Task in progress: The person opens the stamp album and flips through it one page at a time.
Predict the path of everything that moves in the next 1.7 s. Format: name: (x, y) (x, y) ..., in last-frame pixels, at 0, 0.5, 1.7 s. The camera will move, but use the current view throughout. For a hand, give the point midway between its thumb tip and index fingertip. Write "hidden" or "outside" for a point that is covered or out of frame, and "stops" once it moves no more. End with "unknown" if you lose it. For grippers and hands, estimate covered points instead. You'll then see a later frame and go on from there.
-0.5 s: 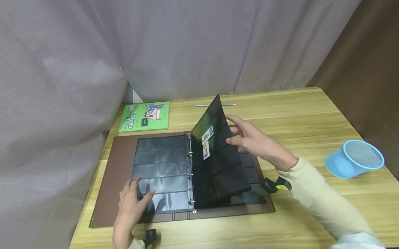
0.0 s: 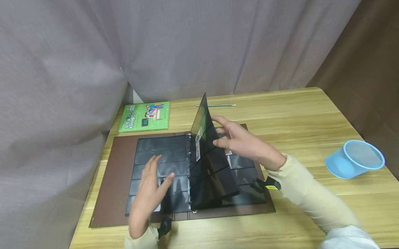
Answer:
black album page with white and yellow stamps: (209, 158) (201, 159) (178, 157)
left hand: (174, 163) (185, 151) (182, 154)
right hand: (218, 128) (204, 128) (216, 117)

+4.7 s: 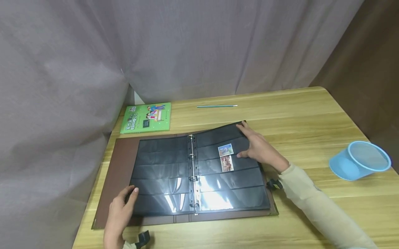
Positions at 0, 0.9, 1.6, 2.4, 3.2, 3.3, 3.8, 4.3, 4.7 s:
black album page with blue and red-brown stamps: (229, 168) (228, 167) (225, 163) (219, 159) (212, 155) (210, 155) (201, 156) (188, 159) (181, 160)
left hand: (143, 185) (143, 188) (149, 184) (168, 175) (177, 168) (178, 166) (185, 160) (194, 156) (180, 158)
right hand: (244, 140) (251, 147) (247, 135) (234, 128) (222, 125) (220, 124) (207, 123) (188, 128) (184, 129)

